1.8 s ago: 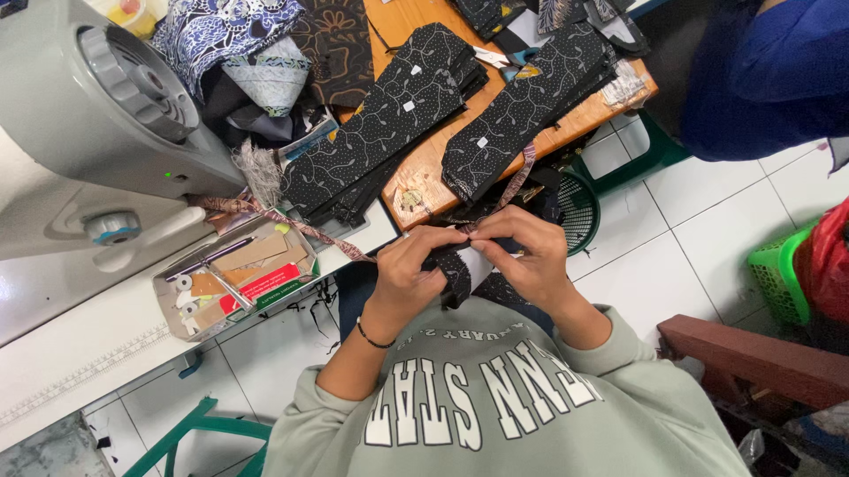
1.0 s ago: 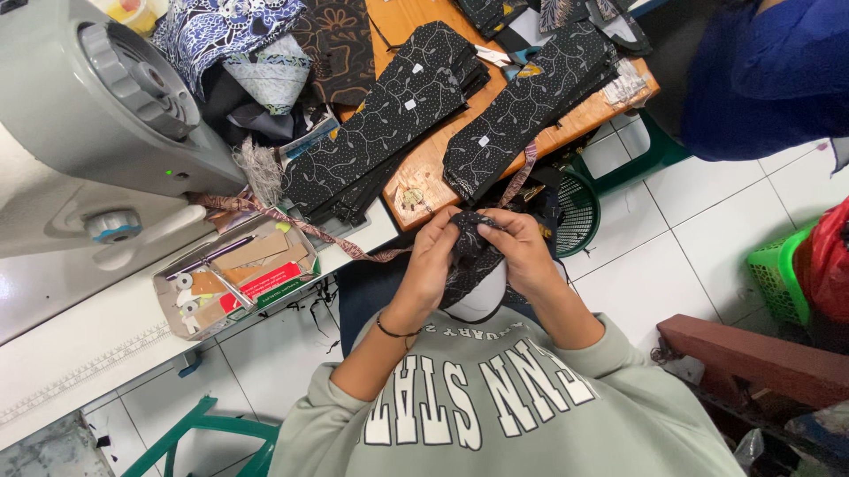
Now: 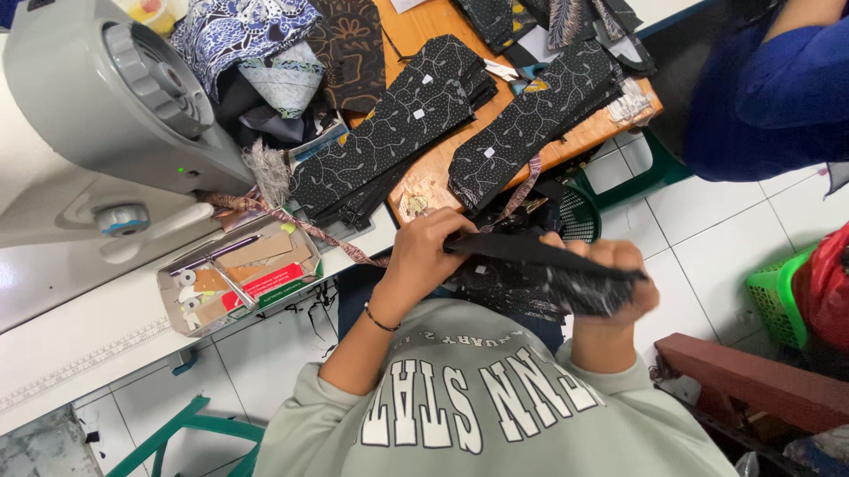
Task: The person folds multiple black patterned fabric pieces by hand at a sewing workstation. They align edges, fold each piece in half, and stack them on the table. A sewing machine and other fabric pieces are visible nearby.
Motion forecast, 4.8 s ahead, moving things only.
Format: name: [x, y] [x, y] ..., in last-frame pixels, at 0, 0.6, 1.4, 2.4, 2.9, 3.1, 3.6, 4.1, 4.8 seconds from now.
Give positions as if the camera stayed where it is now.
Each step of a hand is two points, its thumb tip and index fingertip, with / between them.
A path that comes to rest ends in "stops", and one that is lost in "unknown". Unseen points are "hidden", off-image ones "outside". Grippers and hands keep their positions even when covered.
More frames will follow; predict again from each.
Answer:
black patterned fabric piece: [550, 269] [486, 271] [473, 290] [487, 259] [471, 267] [483, 268] [470, 249] [472, 248] [488, 249]
left hand: [470, 245]/[470, 232] [472, 253]/[465, 226] [483, 274]/[482, 262] [482, 237]/[475, 228] [463, 235]/[481, 238] [450, 233]/[475, 238] [451, 227]/[459, 240] [455, 234]/[450, 245] [443, 213]/[439, 213]
right hand: [647, 279]/[619, 279] [523, 255]/[514, 239] [497, 269]/[496, 263] [502, 207]/[510, 206] [487, 226]/[490, 233] [479, 222]/[468, 228] [492, 217]/[489, 217] [485, 223]/[489, 217] [484, 246]/[499, 241]

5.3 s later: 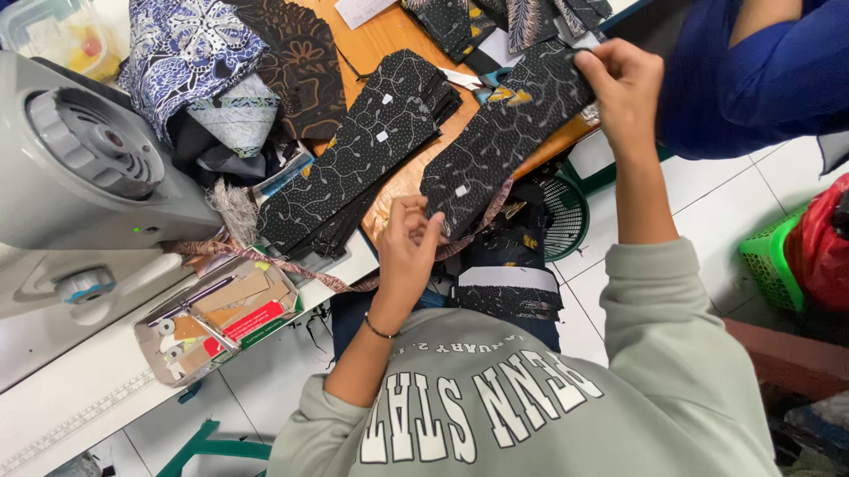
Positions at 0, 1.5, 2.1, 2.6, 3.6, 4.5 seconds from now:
black patterned fabric piece: [507, 290] [517, 293] [492, 294] [541, 284] [568, 336] [561, 329]
left hand: [439, 218]/[427, 205] [471, 299]/[478, 273] [476, 278]/[475, 267] [509, 274]/[518, 242] [547, 302]/[573, 294] [544, 291]/[544, 274]
right hand: [581, 58]/[582, 63] [495, 302]/[490, 283] [488, 285]/[489, 275] [527, 263]/[522, 269] [565, 292]/[564, 281] [556, 283]/[551, 269]

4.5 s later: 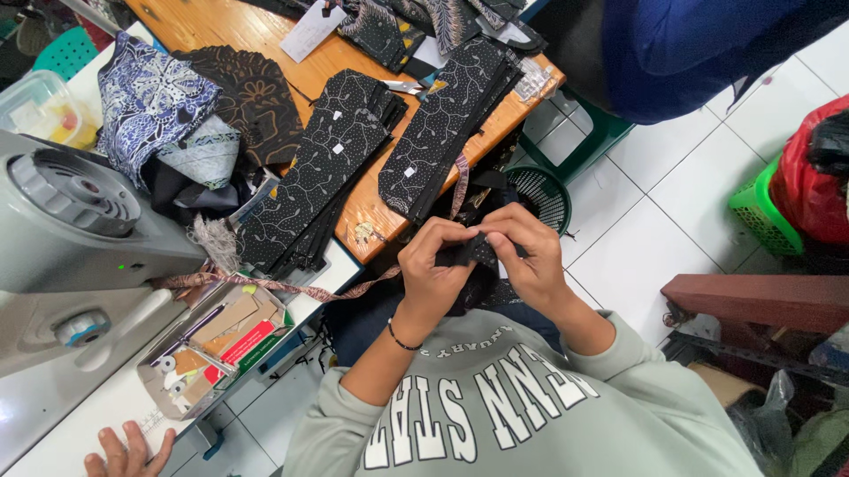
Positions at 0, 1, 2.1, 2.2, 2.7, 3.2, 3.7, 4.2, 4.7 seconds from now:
black patterned fabric piece: [475, 262] [467, 274] [482, 255] [480, 260] [489, 273] [488, 284] [480, 234] [488, 258] [474, 224]
left hand: [479, 248]/[470, 230] [454, 211]/[461, 229] [469, 235]/[472, 213] [462, 232]/[465, 213] [473, 246]/[469, 236] [487, 261]/[496, 252] [474, 209]/[472, 198] [459, 223]/[482, 225] [441, 205]/[455, 205]
right hand: [487, 238]/[478, 226] [501, 226]/[473, 234] [484, 235]/[487, 224] [478, 238]/[483, 229] [484, 247]/[486, 241] [500, 266]/[502, 255] [491, 249]/[500, 229] [496, 228]/[488, 228] [487, 216]/[488, 201]

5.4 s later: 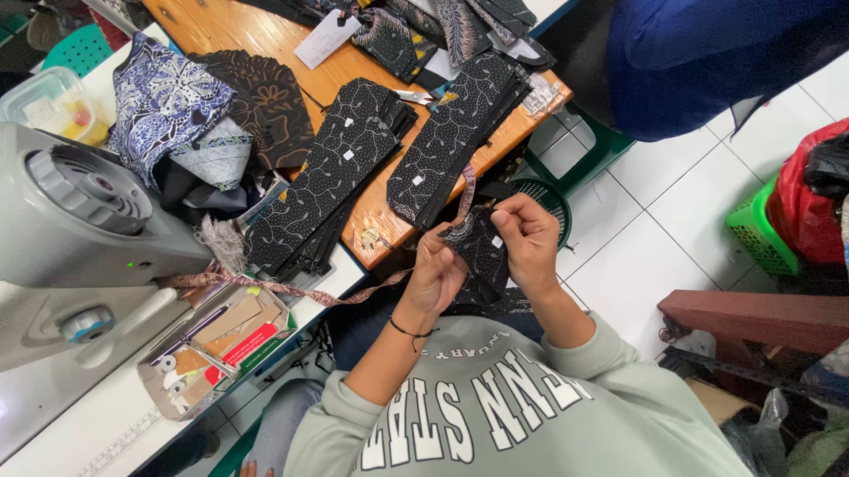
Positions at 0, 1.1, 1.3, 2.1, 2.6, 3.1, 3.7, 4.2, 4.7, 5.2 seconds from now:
black patterned fabric piece: [482, 248] [459, 221] [456, 202] [437, 131] stops
black patterned fabric piece: [490, 287] [490, 287] [490, 287] [490, 287] [483, 281] [480, 284] [485, 251] [468, 266] [465, 284] [462, 271]
left hand: [447, 254]/[455, 243] [361, 205]/[366, 217] [359, 204]/[364, 212] [381, 204]/[363, 192] [471, 306]/[469, 274] [471, 282]/[464, 268] [476, 262]/[462, 221] [457, 254]/[461, 239] [455, 267]/[462, 251] [450, 263]/[462, 239]
right hand: [494, 214]/[493, 220] [514, 220]/[530, 218] [548, 176]/[552, 175] [495, 98]/[501, 89] [497, 301]/[492, 277] [487, 281]/[483, 272] [485, 275]/[502, 273] [477, 254]/[486, 249] [485, 254]/[479, 244] [474, 247]/[476, 240]

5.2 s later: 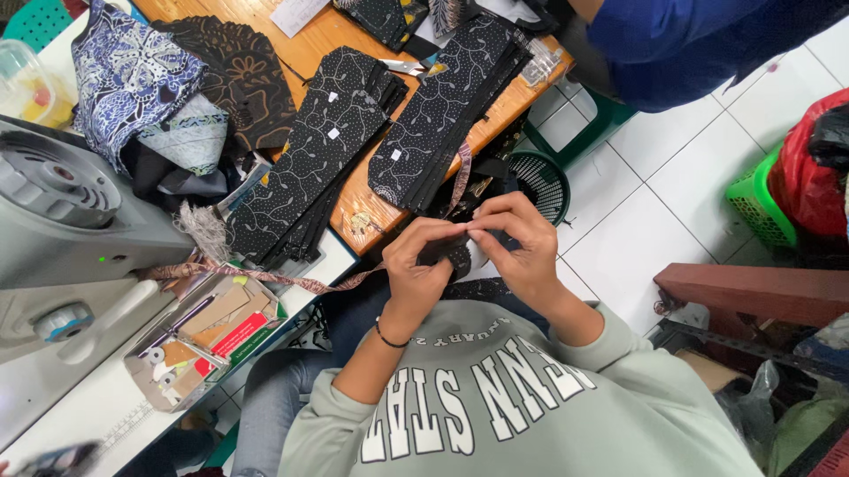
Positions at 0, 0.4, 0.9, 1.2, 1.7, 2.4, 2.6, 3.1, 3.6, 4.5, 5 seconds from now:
black patterned fabric piece: [460, 258] [457, 263] [477, 294] [491, 289] [498, 278] [466, 245] [460, 249] [449, 267] [453, 272] [468, 236] [454, 235]
left hand: [448, 250]/[461, 225] [446, 236]/[444, 220] [445, 242]/[454, 250] [454, 202]/[451, 228] [485, 239]/[477, 221] [422, 212]/[386, 187] [454, 236]/[449, 227] [456, 250]/[457, 239] [466, 266]/[473, 247] [446, 234]/[462, 230] [413, 203]/[439, 216]
right hand: [473, 233]/[476, 226] [464, 260]/[457, 221] [476, 240]/[471, 235] [484, 219]/[475, 221] [510, 208]/[497, 205] [561, 257]/[546, 265] [507, 238]/[497, 218] [474, 250]/[476, 236] [482, 265]/[481, 257] [484, 212]/[480, 215] [473, 214]/[466, 201]

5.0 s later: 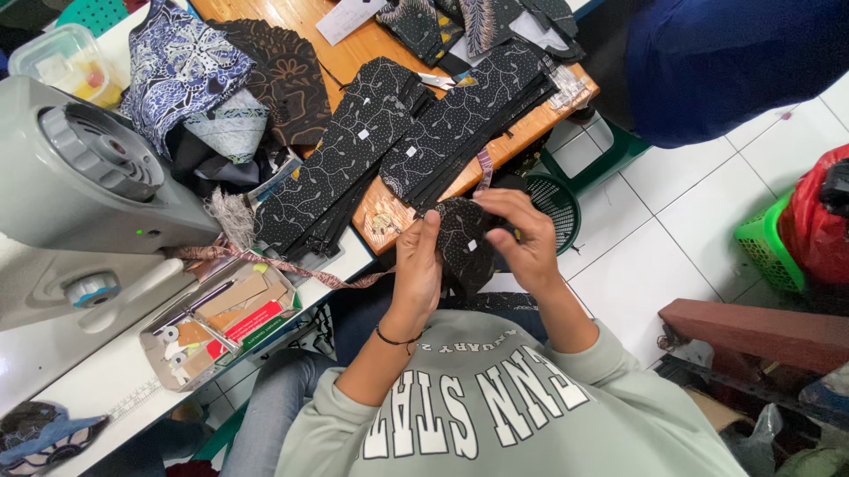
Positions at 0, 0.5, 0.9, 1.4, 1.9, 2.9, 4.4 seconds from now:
black patterned fabric piece: [464, 245] [474, 242] [475, 257] [424, 222] [508, 207] [429, 143] [429, 143]
black patterned fabric piece: [501, 291] [501, 291] [501, 291] [501, 291] [501, 291] [476, 269] [472, 261]
left hand: [431, 210]/[454, 225] [452, 229]/[445, 241] [456, 239]/[453, 226] [329, 212]/[327, 221] [436, 259]/[430, 256] [470, 306]/[472, 274] [466, 268]/[482, 255]
right hand: [488, 225]/[482, 212] [489, 214]/[488, 217] [465, 229]/[468, 229] [518, 192]/[526, 197] [581, 115]/[595, 123] [501, 304]/[495, 282] [501, 252]/[494, 245]

